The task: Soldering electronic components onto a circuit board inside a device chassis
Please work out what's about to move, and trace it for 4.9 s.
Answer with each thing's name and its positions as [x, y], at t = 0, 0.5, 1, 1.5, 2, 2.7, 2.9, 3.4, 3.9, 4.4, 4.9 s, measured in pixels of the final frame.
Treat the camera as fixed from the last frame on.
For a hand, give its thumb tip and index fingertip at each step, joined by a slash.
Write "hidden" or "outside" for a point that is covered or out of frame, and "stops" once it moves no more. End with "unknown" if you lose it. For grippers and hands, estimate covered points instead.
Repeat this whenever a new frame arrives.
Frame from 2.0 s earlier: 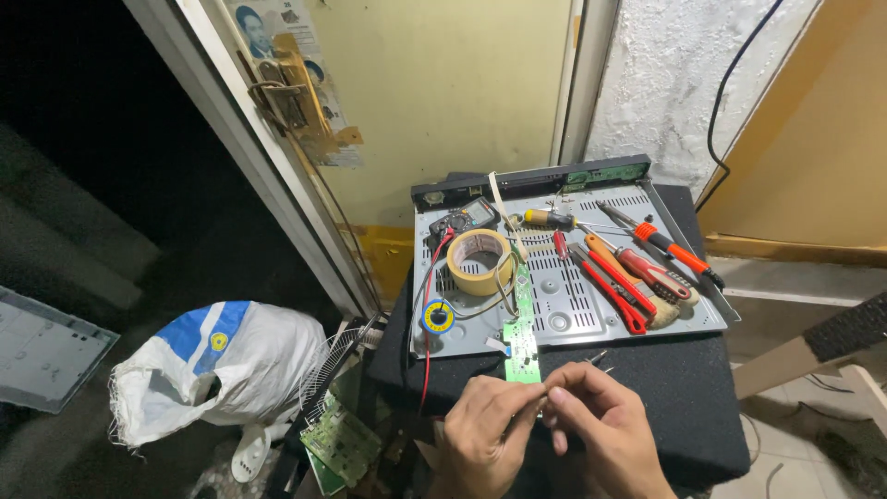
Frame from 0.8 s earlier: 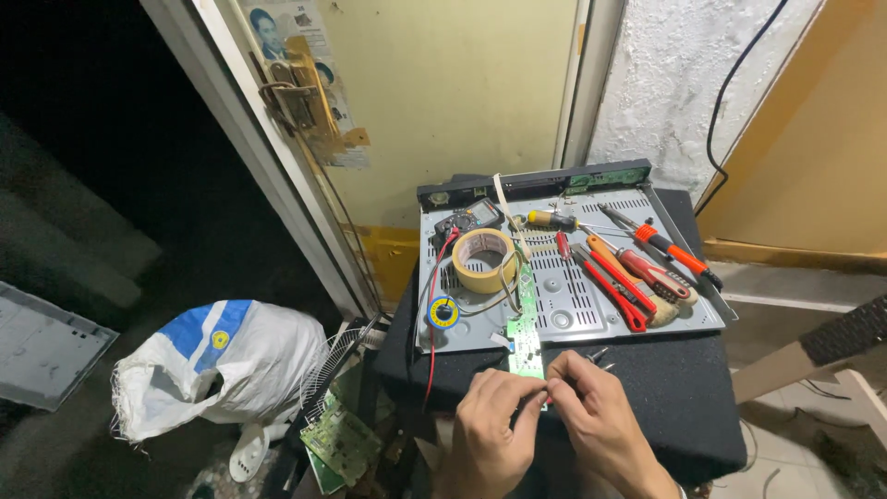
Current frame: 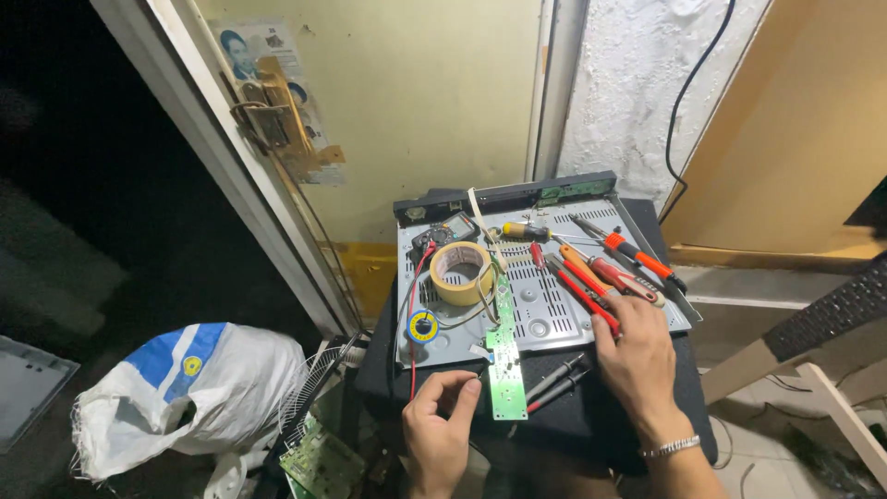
red utility knife: [582, 294] [602, 261] [584, 221] [561, 234] [586, 228] [564, 231] [602, 220] [561, 233] [572, 234] [562, 234] [608, 215]
tiny electronic component: [481, 373] [485, 341] [538, 201] [531, 203] [533, 201] [532, 203] stops
left hand: [472, 383]/[474, 380] [484, 347]/[482, 340] [536, 206]/[534, 199] [530, 208]/[530, 200] [530, 206]/[530, 199] [529, 209]/[529, 202] [531, 210]/[529, 204] [530, 209]/[527, 203] [527, 206]/[530, 204] [525, 204]/[528, 211] [528, 208]/[535, 218]
right hand: [598, 320]/[607, 298] [609, 291]/[620, 273] [583, 242]/[575, 219] [552, 252]/[559, 213] [583, 254]/[590, 208] [569, 248]/[572, 212] [598, 243]/[605, 202] [559, 253]/[561, 220] [565, 252]/[570, 218] [555, 251]/[562, 218] [604, 237]/[614, 197]

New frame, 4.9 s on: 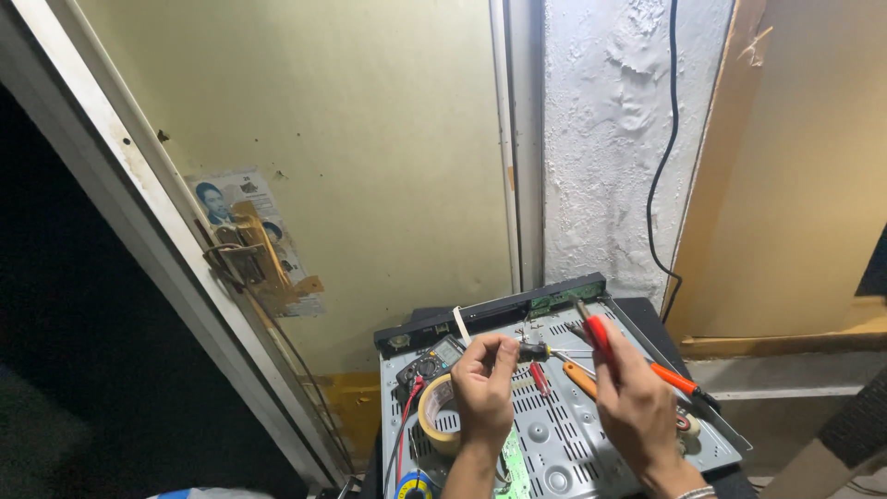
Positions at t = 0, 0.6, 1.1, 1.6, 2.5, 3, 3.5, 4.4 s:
red utility knife: [600, 340] [616, 363] [614, 360] [612, 363] [617, 361] [621, 360] [613, 366] [606, 378]
tiny electronic component: [517, 341] [572, 367] stops
left hand: [511, 342]/[520, 351] [565, 367]/[568, 374] [576, 374]/[574, 361] [571, 369]/[570, 365] [575, 372]/[576, 371] [571, 371]/[572, 369] [568, 369]/[573, 373] [568, 375]/[570, 377]
right hand: [602, 362]/[602, 317] [582, 373]/[593, 350] [582, 368]/[591, 350] [577, 369]/[592, 352] [584, 365]/[592, 355] [588, 369]/[598, 353] [578, 380]/[592, 358] [585, 382]/[591, 369]

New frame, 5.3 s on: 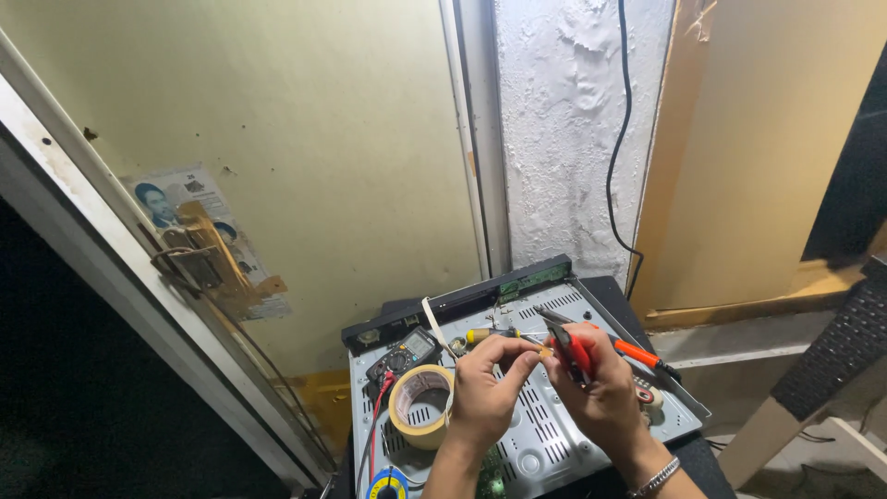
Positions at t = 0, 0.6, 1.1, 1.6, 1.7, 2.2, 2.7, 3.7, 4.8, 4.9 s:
red utility knife: [574, 355] [578, 348] [538, 352] [535, 347] [558, 327] [536, 346] stops
tiny electronic component: [542, 351] [541, 351] [498, 326] [494, 328] stops
left hand: [534, 354]/[538, 355] [535, 353]/[536, 353] [497, 332]/[496, 324] [489, 332]/[493, 325] [493, 332]/[494, 327] [489, 330]/[492, 323] [486, 330]/[489, 323] [487, 329]/[491, 323] [485, 333]/[492, 334] [485, 333]/[491, 333]
right hand: [550, 361]/[557, 343] [549, 359]/[558, 343] [532, 365]/[526, 334] [535, 356]/[526, 329] [560, 341]/[549, 310] [538, 357]/[527, 328] stops

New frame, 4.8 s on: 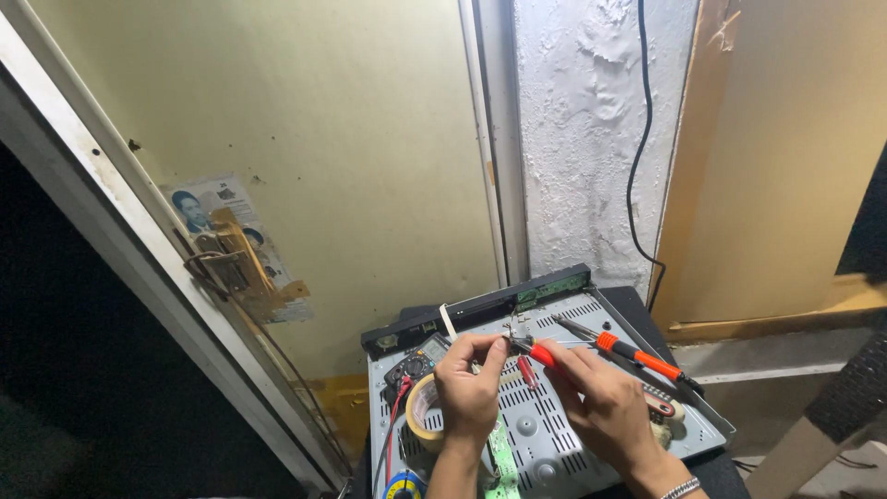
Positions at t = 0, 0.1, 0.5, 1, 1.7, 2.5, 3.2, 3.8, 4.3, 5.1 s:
red utility knife: [550, 360] [550, 360] [562, 354] [578, 339] [560, 429] stops
orange and black soldering iron: [625, 351] [625, 351] [625, 351] [625, 351] [625, 351] [623, 344] [663, 338] [645, 328] [640, 349] [635, 350]
right hand: [551, 372]/[538, 341] [551, 367]/[540, 340] [560, 367]/[552, 333] [583, 361]/[571, 319] [590, 330]/[585, 330] [662, 329]/[652, 354] [670, 318]/[678, 304] [669, 322]/[652, 309] [662, 335]/[638, 328] [655, 338]/[635, 332]

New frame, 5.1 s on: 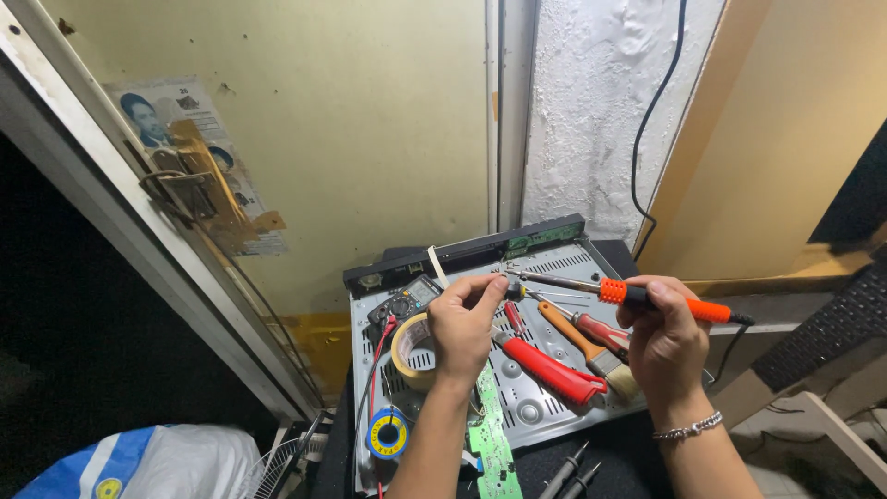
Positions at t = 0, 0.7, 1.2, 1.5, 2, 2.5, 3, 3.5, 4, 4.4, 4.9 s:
orange and black soldering iron: [640, 297] [641, 297] [646, 297] [663, 286] [636, 282] [591, 290] [596, 291] [629, 294] [622, 310] [615, 310] [613, 312]
tiny electronic component: [506, 274] [506, 276] [507, 276] [506, 278] [513, 279] [555, 300] [567, 305] [525, 282] [494, 267] stops
left hand: [503, 280]/[502, 274] [502, 280]/[502, 277] [504, 281]/[502, 276] [501, 281]/[499, 273] [512, 285]/[510, 275] [554, 309]/[551, 297] [567, 312]/[569, 306] [523, 285]/[520, 282] [487, 272]/[488, 269] stops
right hand: [653, 287]/[632, 281] [659, 287]/[633, 289] [663, 288]/[636, 288] [682, 281]/[662, 276] [632, 275]/[635, 259] [569, 304]/[579, 276] [577, 301]/[589, 276] [632, 295]/[626, 272] [634, 303]/[616, 301] [627, 304]/[609, 301] [623, 306]/[607, 303]

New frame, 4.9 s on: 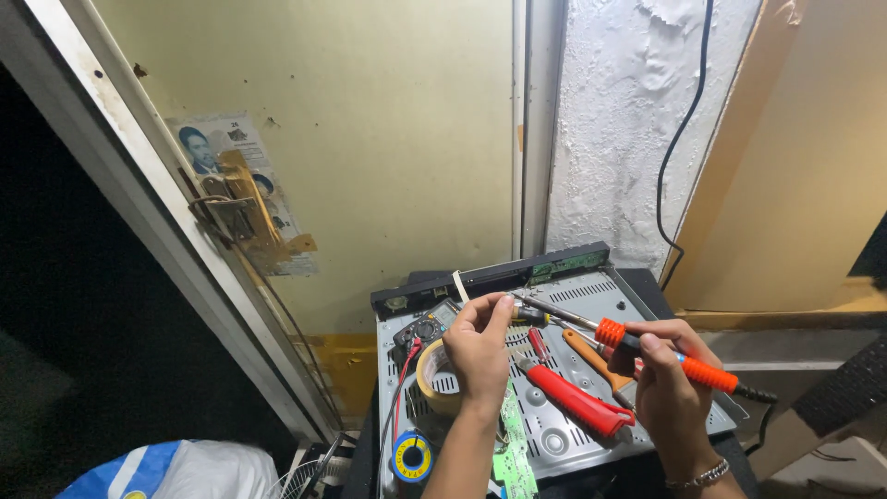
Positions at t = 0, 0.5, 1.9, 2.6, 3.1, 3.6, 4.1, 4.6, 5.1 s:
orange and black soldering iron: [638, 344] [632, 347] [665, 329] [645, 339] [639, 338] [636, 339] [644, 332] [647, 320] [649, 331]
right hand: [648, 338]/[631, 334] [642, 342]/[626, 335] [681, 322]/[661, 322] [659, 332]/[641, 331] [654, 332]/[635, 330] [649, 333]/[631, 331] [658, 325]/[640, 325] [638, 307]/[636, 303] [659, 321]/[643, 322]

